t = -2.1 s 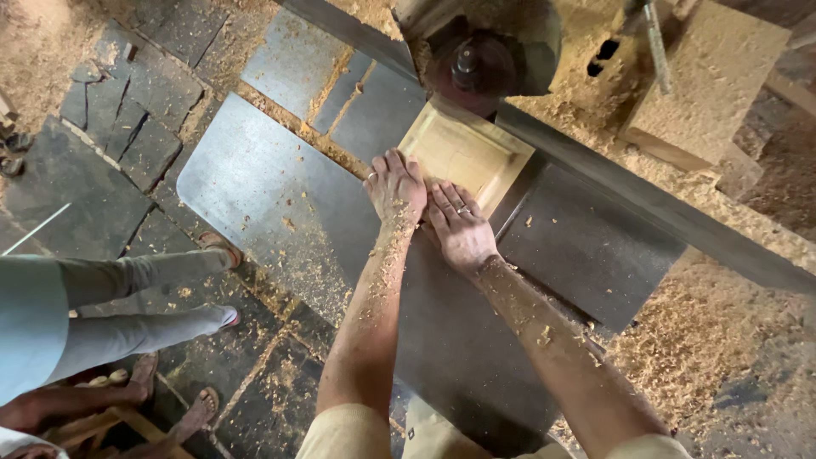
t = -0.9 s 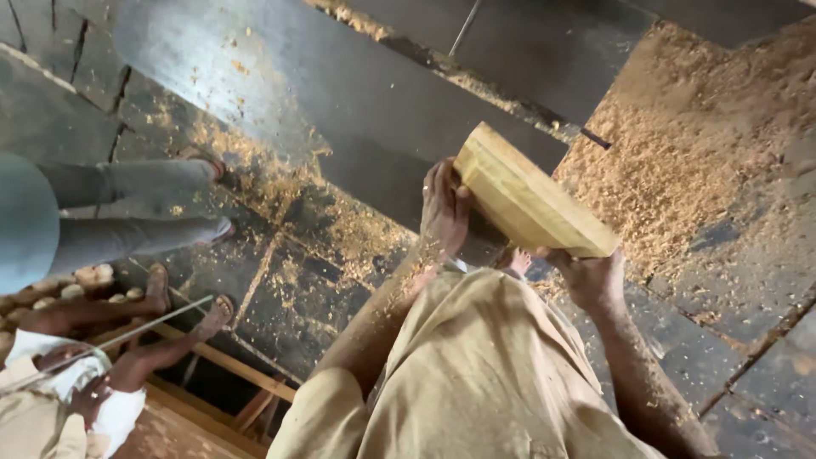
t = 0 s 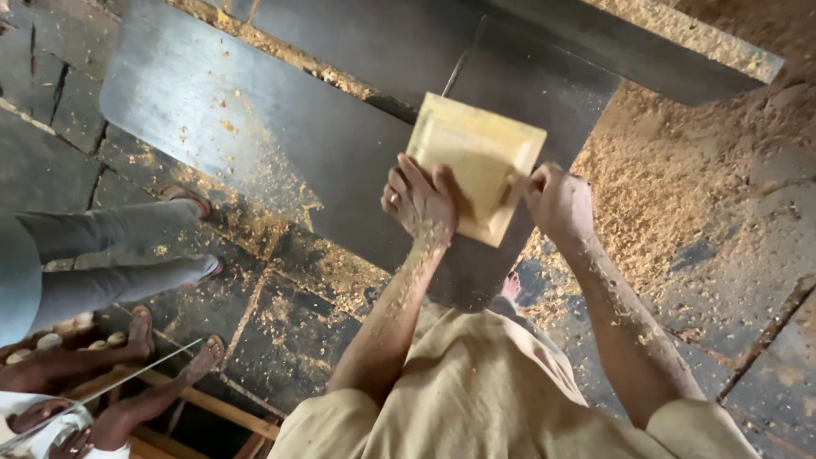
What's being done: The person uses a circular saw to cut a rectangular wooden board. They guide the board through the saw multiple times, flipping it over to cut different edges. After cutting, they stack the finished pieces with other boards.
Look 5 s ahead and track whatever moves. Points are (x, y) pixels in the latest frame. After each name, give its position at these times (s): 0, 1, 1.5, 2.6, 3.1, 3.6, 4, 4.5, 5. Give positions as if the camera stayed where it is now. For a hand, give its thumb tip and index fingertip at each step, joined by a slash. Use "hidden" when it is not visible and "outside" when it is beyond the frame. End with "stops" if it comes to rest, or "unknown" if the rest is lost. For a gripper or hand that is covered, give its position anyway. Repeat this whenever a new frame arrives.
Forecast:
square wooden panel: (474, 166) (487, 85) (490, 82) (475, 70) (437, 48) (422, 43) (415, 40) (404, 37) (398, 33)
left hand: (438, 169)/(399, 159) (446, 85)/(410, 70) (448, 78)/(410, 64) (443, 82)/(397, 74) (400, 62)/(360, 57) (386, 56)/(346, 51) (378, 54)/(338, 49) (368, 51)/(330, 45) (360, 47)/(323, 43)
right hand: (527, 185)/(539, 191) (547, 165)/(553, 158) (597, 165)/(602, 162) (450, 150)/(456, 109) (411, 127)/(416, 95) (400, 119)/(401, 90) (394, 113)/(393, 83) (385, 111)/(384, 81) (378, 106)/(378, 81)

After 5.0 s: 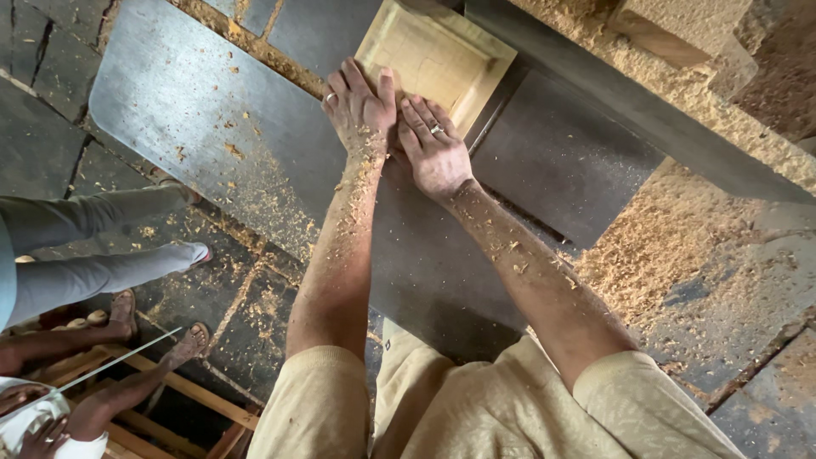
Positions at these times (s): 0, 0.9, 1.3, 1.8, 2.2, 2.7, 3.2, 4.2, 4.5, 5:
square wooden panel: (430, 64) (425, 61) (420, 58) (414, 55) (409, 54) (405, 50) (401, 47) (382, 40) (375, 33) (361, 27)
left hand: (385, 71)/(344, 59) (378, 66)/(337, 54) (372, 64)/(334, 54) (367, 60)/(328, 50) (363, 57)/(325, 47) (359, 54)/(321, 45) (355, 52)/(319, 40) (336, 47)/(301, 33) (331, 42)/(299, 31) (318, 34)/(284, 19)
right hand: (400, 144)/(403, 119) (389, 140)/(395, 115) (385, 139)/(390, 114) (381, 135)/(385, 109) (380, 131)/(382, 109) (371, 129)/(377, 105) (370, 126)/(375, 104) (356, 115)/(354, 87) (349, 111)/(346, 81) (337, 104)/(335, 77)

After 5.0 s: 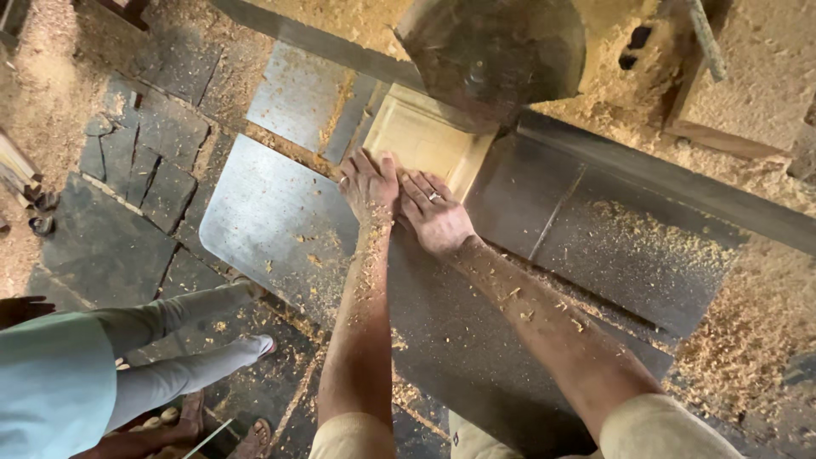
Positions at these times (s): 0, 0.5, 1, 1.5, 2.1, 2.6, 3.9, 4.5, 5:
square wooden panel: (423, 147) (407, 139) (393, 174) (531, 318) (540, 318) (545, 289) (512, 187) (497, 179) (486, 174)
left hand: (386, 155)/(356, 147) (369, 146)/(342, 140) (366, 194)/(342, 200) (487, 307)/(451, 283) (497, 304)/(469, 293) (498, 280)/(465, 272) (461, 182)/(441, 186) (445, 176)/(425, 180) (435, 172)/(415, 176)
right hand: (407, 213)/(405, 191) (386, 206)/(385, 179) (399, 240)/(387, 215) (527, 250)/(542, 220) (553, 248)/(557, 253) (548, 363)/(545, 331) (485, 254)/(486, 225) (468, 247)/(468, 219) (458, 238)/(458, 211)

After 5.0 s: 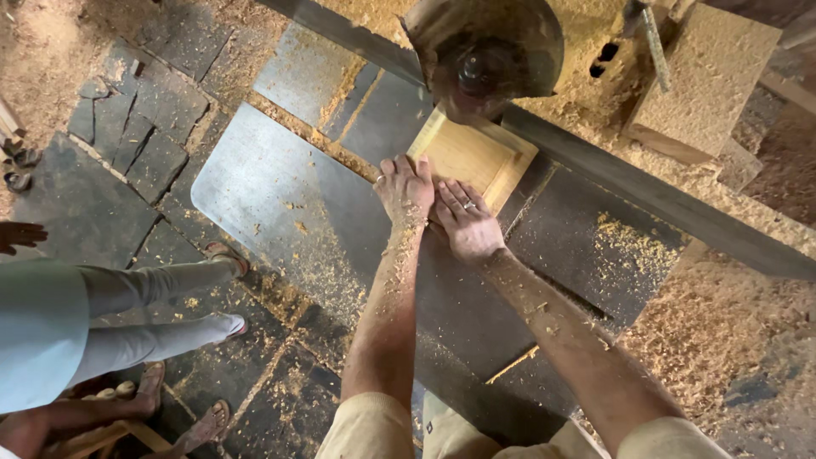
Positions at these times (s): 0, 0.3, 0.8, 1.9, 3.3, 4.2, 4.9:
square wooden panel: (469, 166) (463, 162) (455, 156) (435, 143) (386, 117) (541, 274) (525, 197)
left hand: (423, 159)/(404, 162) (419, 155)/(399, 162) (411, 151)/(393, 157) (391, 141)/(377, 147) (348, 116)/(335, 119) (513, 261)/(481, 226) (487, 200)/(452, 181)
right hand: (437, 221)/(440, 195) (429, 221)/(434, 194) (424, 213)/(426, 190) (407, 199)/(405, 175) (361, 174)/(360, 148) (517, 338)/(523, 297) (501, 264)/(500, 229)

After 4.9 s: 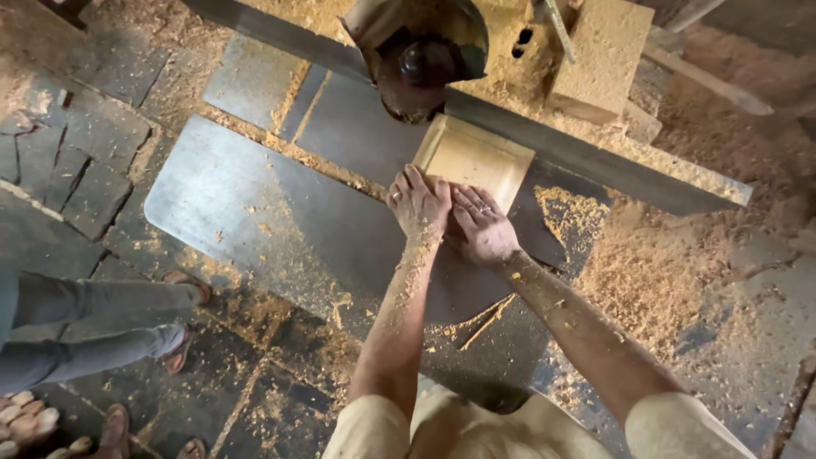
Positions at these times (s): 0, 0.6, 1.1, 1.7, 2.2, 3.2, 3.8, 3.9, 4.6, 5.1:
square wooden panel: (473, 172) (443, 160) (434, 155) (425, 151) (417, 147) (403, 139) (394, 134) (391, 132) (373, 128) (351, 119)
left hand: (440, 180)/(406, 167) (409, 163)/(379, 152) (398, 159)/(370, 146) (390, 155)/(363, 142) (381, 152)/(355, 140) (366, 145)/(342, 134) (356, 141)/(333, 129) (354, 140)/(331, 128) (337, 134)/(314, 121) (316, 125)/(295, 113)
right hand: (459, 235)/(454, 202) (428, 219)/(424, 188) (423, 207)/(413, 183) (409, 204)/(404, 179) (403, 198)/(396, 174) (387, 191)/(381, 171) (378, 187)/(371, 164) (375, 186)/(369, 163) (353, 180)/(350, 152) (331, 171)/(328, 145)

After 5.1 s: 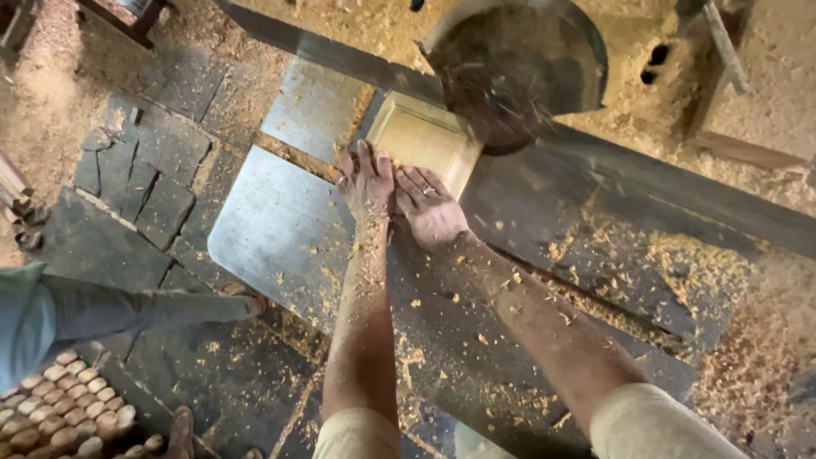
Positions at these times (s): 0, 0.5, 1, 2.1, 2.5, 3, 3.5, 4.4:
square wooden panel: (421, 150) (454, 226) (540, 257) (528, 198) (518, 193) (503, 188) (492, 182) (469, 170)
left hand: (381, 155)/(358, 142) (428, 258)/(400, 243) (480, 265)/(459, 250) (474, 200)/(449, 193) (461, 195)/(437, 189) (448, 190)/(426, 185) (438, 185)/(419, 181) (419, 175)/(400, 171)
right hand: (401, 212)/(398, 183) (473, 304)/(461, 264) (513, 345)/(509, 296) (519, 265)/(507, 234) (504, 258)/(494, 229) (488, 249)/(479, 221) (469, 248)/(467, 217) (456, 236)/(446, 207)

